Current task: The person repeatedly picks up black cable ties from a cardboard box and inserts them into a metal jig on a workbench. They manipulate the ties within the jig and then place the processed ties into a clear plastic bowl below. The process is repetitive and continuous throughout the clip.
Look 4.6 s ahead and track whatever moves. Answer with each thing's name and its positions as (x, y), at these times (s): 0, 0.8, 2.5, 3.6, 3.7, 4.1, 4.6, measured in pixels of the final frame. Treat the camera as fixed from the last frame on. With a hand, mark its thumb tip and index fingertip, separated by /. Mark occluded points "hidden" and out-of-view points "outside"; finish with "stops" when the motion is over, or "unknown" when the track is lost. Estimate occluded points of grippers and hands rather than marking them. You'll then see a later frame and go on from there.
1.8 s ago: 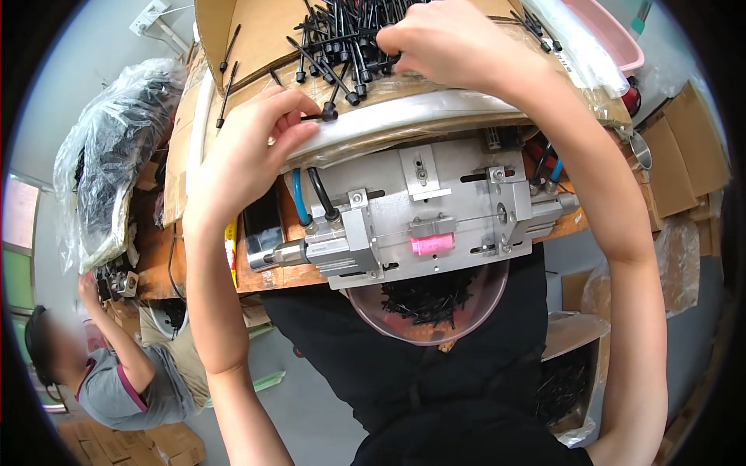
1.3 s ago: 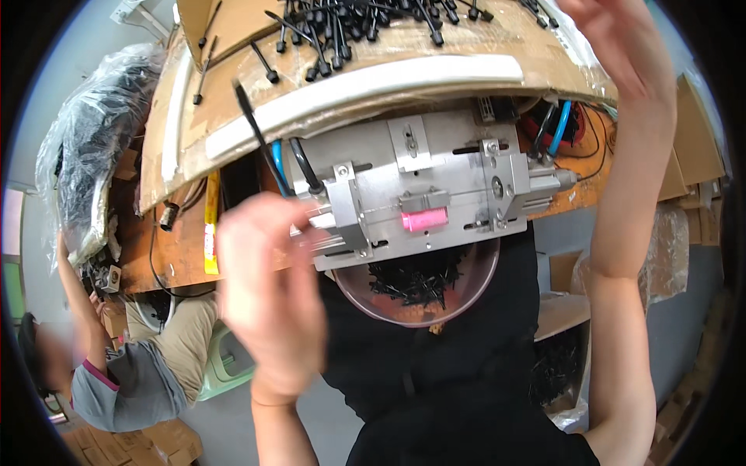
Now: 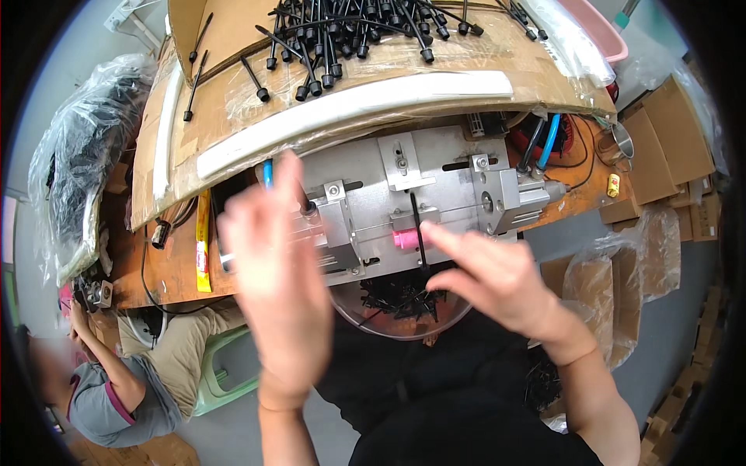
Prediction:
black cable tie: hidden hidden (308, 21) (411, 222) (414, 234) (423, 231) hidden
black cable tie: hidden hidden hidden (462, 227) (431, 233) (434, 240) (415, 227)
left hand: (301, 226)/(289, 158) (334, 266)/(319, 208) (256, 42)/(271, 38) (408, 299)/(411, 238) (404, 309)/(408, 247) (387, 314)/(384, 255) (382, 305)/(380, 246)
right hand: (441, 259)/(428, 215) (555, 39)/(537, 20) outside (457, 276)/(464, 234) (438, 285)/(438, 239) (432, 288)/(432, 242) (424, 285)/(416, 236)

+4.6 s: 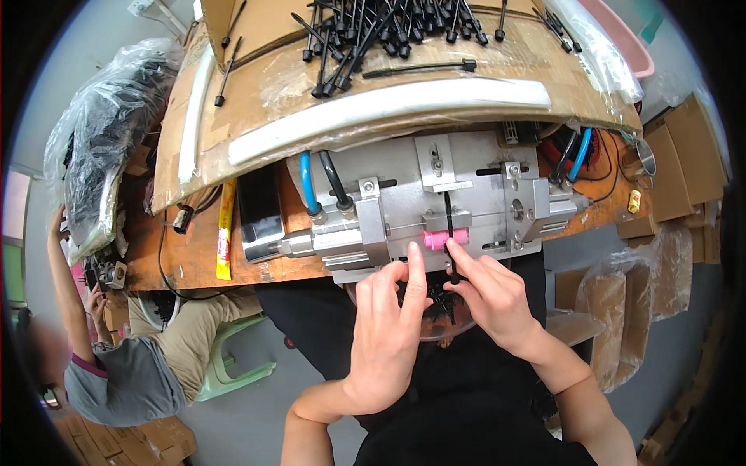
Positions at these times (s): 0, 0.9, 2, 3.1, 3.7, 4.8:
black cable tie: (420, 68) (553, 19) (451, 237) hidden hidden hidden
black cable tie: hidden hidden (350, 48) (447, 213) hidden hidden
black cable tie: hidden hidden hidden (563, 68) (446, 232) hidden
left hand: (412, 299)/(419, 242) (319, 109)/(328, 82) (329, 77)/(340, 60) (439, 281)/(447, 228) (427, 304)/(427, 249) (388, 221)/(396, 133)
right hand: (452, 284)/(452, 236) (560, 24)/(548, 12) (455, 285)/(459, 242) (570, 120)/(554, 84) (449, 281)/(448, 237) outside

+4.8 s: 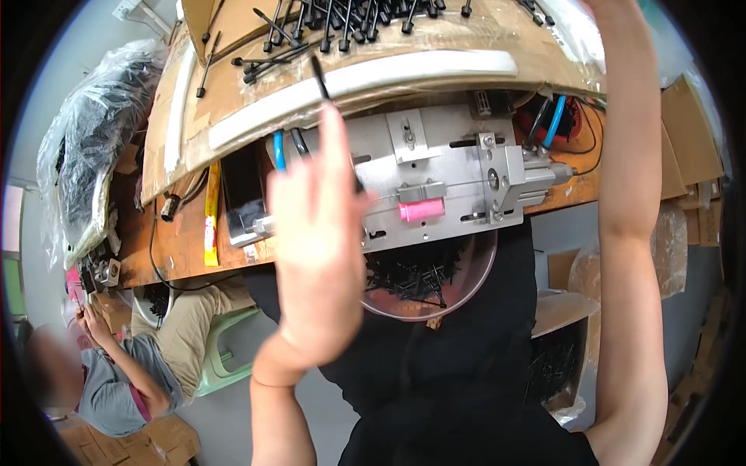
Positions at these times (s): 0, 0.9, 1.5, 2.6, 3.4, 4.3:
black cable tie: (326, 99) (419, 212) hidden hidden hidden hidden
black cable tie: hidden hidden hidden (545, 47) (417, 210) hidden
left hand: (352, 200)/(346, 113) (405, 277)/(398, 214) (389, 267)/(376, 204) (410, 269)/(413, 217) (395, 298)/(394, 234) (353, 191)/(352, 113)
right hand: outside (437, 262)/(435, 216) (427, 262)/(420, 216) (591, 97)/(561, 58) (423, 264)/(418, 214) outside

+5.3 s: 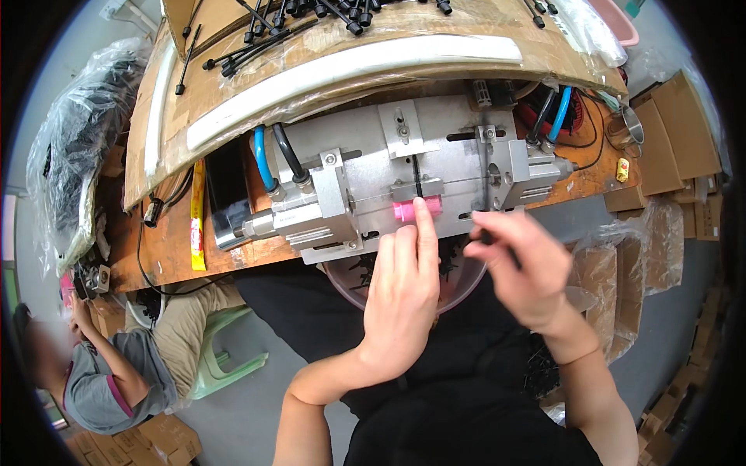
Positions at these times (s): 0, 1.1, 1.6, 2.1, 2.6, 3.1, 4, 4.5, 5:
black cable tie: hidden (256, 63) (294, 121) (422, 183) hidden hidden hidden hidden hidden
black cable tie: hidden hidden hidden (604, 40) (421, 203) hidden hidden hidden hidden
black cable tie: hidden hidden (287, 48) (287, 48) (287, 48) (297, 40) (418, 187) (424, 207) hidden
black cable tie: hidden hidden hidden hidden hidden hidden hidden (446, 203) (420, 208)
left hand: (415, 264)/(415, 202) (207, 77)/(214, 62) (314, 220)/(283, 171) (436, 254)/(428, 196) (403, 277)/(380, 215) (244, 84)/(253, 75) (421, 257)/(423, 206) (414, 275)/(412, 215) (371, 238)/(364, 157)
right hand: (470, 239)/(480, 208) (280, 13)/(293, 5) outside (605, 115)/(601, 77) (432, 258)/(424, 212) outside outside (453, 261)/(450, 215) (444, 269)/(420, 235)

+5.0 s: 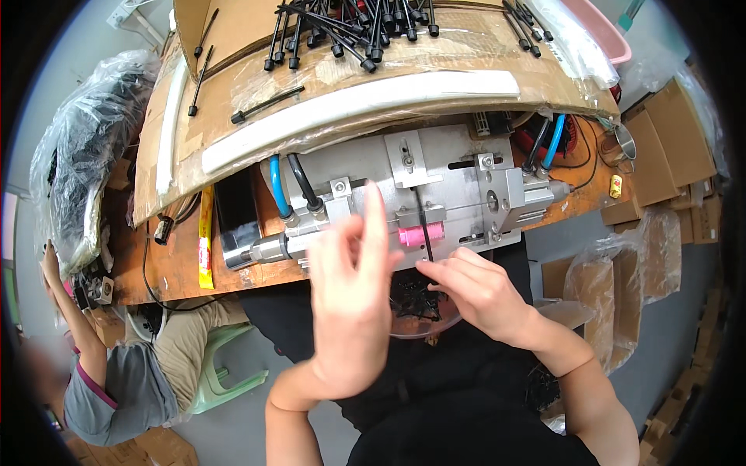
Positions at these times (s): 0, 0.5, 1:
black cable tie: (424, 231) (436, 320) (524, 253)
left hand: (380, 259)/(378, 186) (318, 258)/(368, 290) (517, 294)/(507, 206)
right hand: (447, 287)/(425, 256) (422, 377)/(430, 363) (522, 283)/(524, 274)

